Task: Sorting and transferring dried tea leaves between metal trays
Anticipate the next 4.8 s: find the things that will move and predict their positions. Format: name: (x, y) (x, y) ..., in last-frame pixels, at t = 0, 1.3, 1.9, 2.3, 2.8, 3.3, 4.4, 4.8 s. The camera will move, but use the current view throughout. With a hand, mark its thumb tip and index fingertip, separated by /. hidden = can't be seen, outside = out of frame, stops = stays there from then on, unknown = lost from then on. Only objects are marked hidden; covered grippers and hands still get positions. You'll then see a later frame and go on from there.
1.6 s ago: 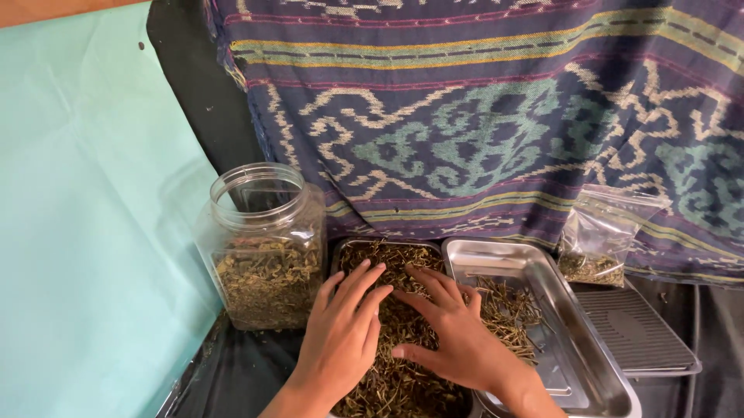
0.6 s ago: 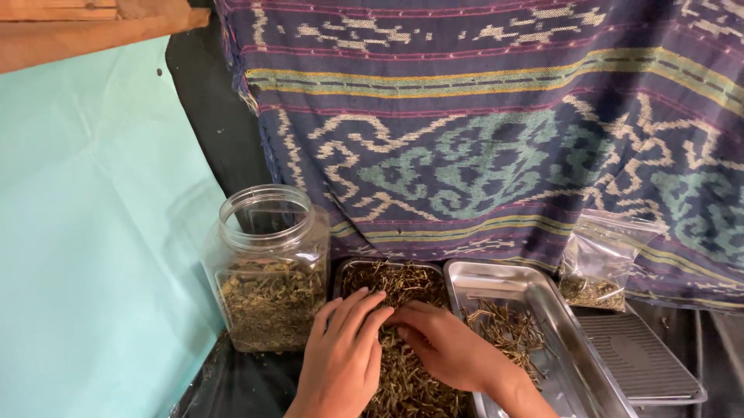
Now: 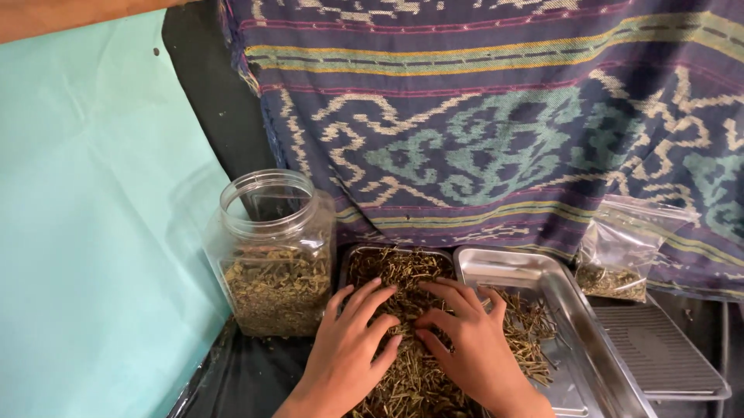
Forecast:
small dried tea leaf: hidden hidden hidden hidden hidden hidden (412, 329) (400, 318)
thin dried tea stem: (413, 326) (460, 292) hidden hidden hidden hidden hidden hidden
left hand: (400, 336)/(396, 326) (403, 338)/(397, 336) (399, 335)/(396, 329) (404, 338)/(406, 329) (393, 330)/(398, 323) (399, 336)/(394, 328) (411, 339)/(409, 328) (400, 320)/(396, 311)
right hand: (421, 333)/(419, 330) (466, 302)/(467, 299) (439, 316)/(439, 302) (421, 335)/(424, 331) (492, 300)/(503, 312) (413, 342)/(411, 316) (418, 329)/(409, 331) (420, 325)/(415, 320)

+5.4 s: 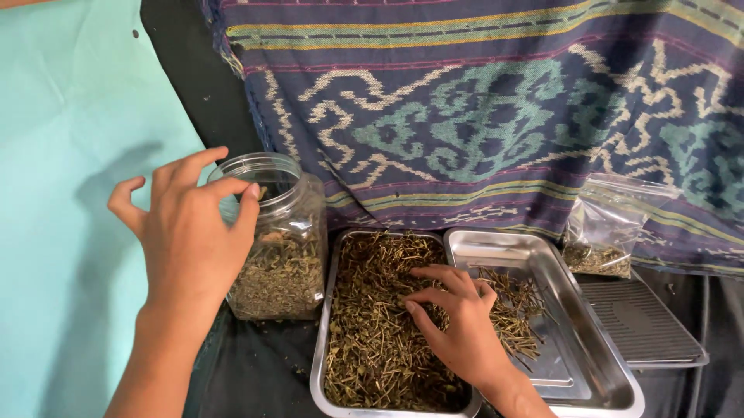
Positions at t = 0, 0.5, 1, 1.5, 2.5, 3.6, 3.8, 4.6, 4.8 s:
left hand: (249, 190)/(255, 199) (388, 370)/(357, 300) (391, 316)/(381, 297) (382, 305)/(381, 297) (390, 314)/(389, 310) (386, 307)/(386, 304) (394, 309)/(391, 308) (396, 313)/(391, 311) (392, 318)/(391, 315)
right hand: (408, 306)/(404, 306) (409, 310)/(410, 288) (408, 311)/(414, 292) (419, 297)/(414, 293) (411, 305)/(404, 291) (482, 269)/(477, 265) (427, 292)/(424, 276) (406, 315)/(402, 311) (409, 314)/(400, 311)

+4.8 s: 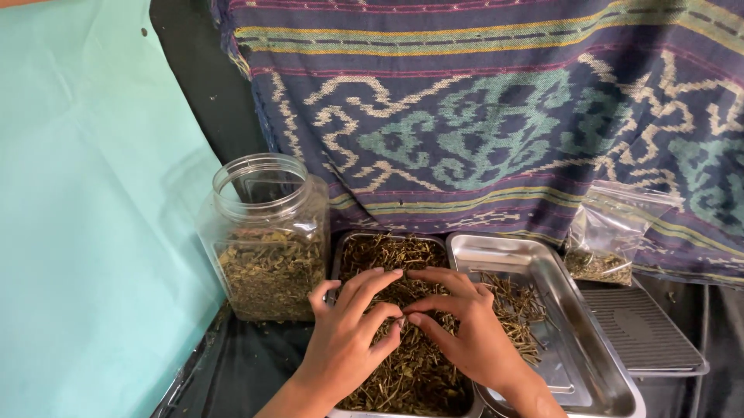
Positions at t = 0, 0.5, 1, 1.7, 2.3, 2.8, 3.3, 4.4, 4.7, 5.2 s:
dried tea leaf fragment: (403, 317) (289, 192) hidden hidden hidden hidden hidden hidden hidden hidden
yellow-green dried tea leaf: hidden hidden hidden (410, 309) (309, 193) (277, 184) hidden hidden hidden hidden
left hand: (397, 322)/(396, 320) (278, 192)/(281, 199) (318, 230)/(319, 222) (409, 314)/(401, 308) (296, 200)/(295, 205) (269, 189)/(273, 195) (381, 307)/(366, 314) (408, 343)/(388, 291) (405, 343)/(391, 318) (399, 322)/(398, 310)
right hand: (413, 319)/(405, 315) (426, 302)/(419, 299) (420, 310)/(420, 301) (414, 312)/(409, 306) (423, 302)/(418, 299) (426, 304)/(419, 301) (409, 340)/(415, 323) (418, 312)/(425, 288) (409, 324)/(411, 306) (420, 318)/(416, 314)

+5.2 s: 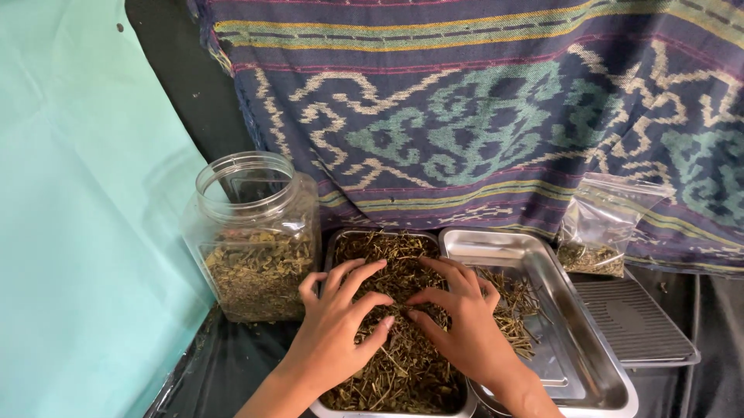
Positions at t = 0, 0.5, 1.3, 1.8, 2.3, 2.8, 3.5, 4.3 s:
thin dried tea stem: hidden hidden hidden hidden (391, 322) (397, 309) (474, 265) hidden
left hand: (391, 319)/(389, 307) (387, 324)/(384, 321) (383, 313)/(376, 309) (370, 307)/(376, 283) (360, 309)/(381, 289) (390, 317)/(386, 312) (381, 311)/(382, 309) (383, 318)/(383, 316)
right hand: (412, 314)/(407, 311) (403, 327)/(400, 316) (401, 323)/(402, 315) (392, 334)/(396, 329) (396, 328)/(397, 323) (407, 308)/(406, 306) (481, 273)/(476, 269) (428, 306)/(427, 300)

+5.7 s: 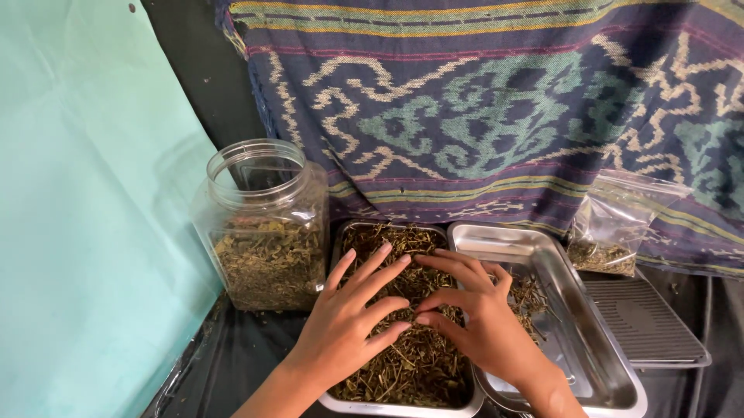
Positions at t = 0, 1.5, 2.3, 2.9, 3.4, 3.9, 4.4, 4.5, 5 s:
left hand: (409, 324)/(407, 308) (321, 212)/(320, 210) (407, 301)/(404, 288) (395, 303)/(393, 305) (381, 294)/(383, 286) (383, 298)/(388, 291) (388, 301)/(393, 294) (390, 303)/(393, 296) (410, 314)/(407, 289)
right hand: (416, 322)/(419, 321) (434, 295)/(444, 274) (416, 313)/(420, 306) (419, 316)/(428, 313) (431, 298)/(425, 279) (432, 306)/(425, 298) (425, 303)/(423, 300) stops

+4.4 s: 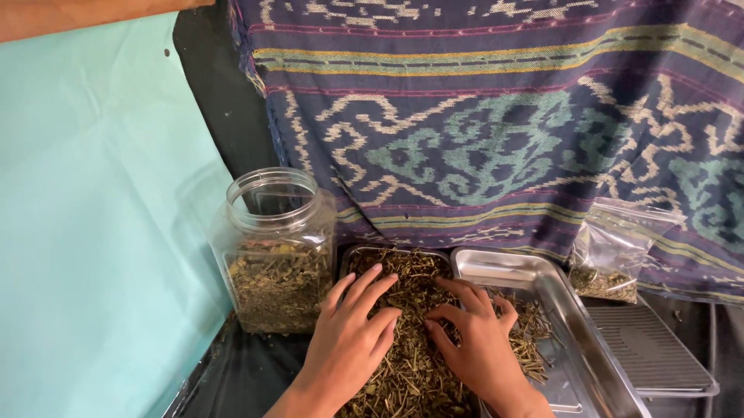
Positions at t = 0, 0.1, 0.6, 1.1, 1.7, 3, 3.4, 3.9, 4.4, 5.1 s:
thin dried tea stem: hidden hidden hidden hidden hidden hidden (414, 325) (415, 328) (414, 325) (459, 306)
left hand: (395, 323)/(399, 316) (396, 325)/(399, 318) (416, 336)/(413, 311) (410, 332)/(411, 325) (402, 328)/(400, 331) (397, 321)/(390, 326) (407, 328)/(404, 328) (407, 332)/(405, 327) (406, 331)/(407, 323) (394, 319)/(398, 315)
right hand: (430, 326)/(428, 323) (434, 324)/(429, 322) (430, 320)/(425, 319) (427, 325)/(420, 324) (432, 321)/(427, 318) (437, 321)/(433, 321) (422, 330)/(421, 328) (420, 330)/(419, 327) (418, 332)/(419, 329) (462, 317)/(457, 306)

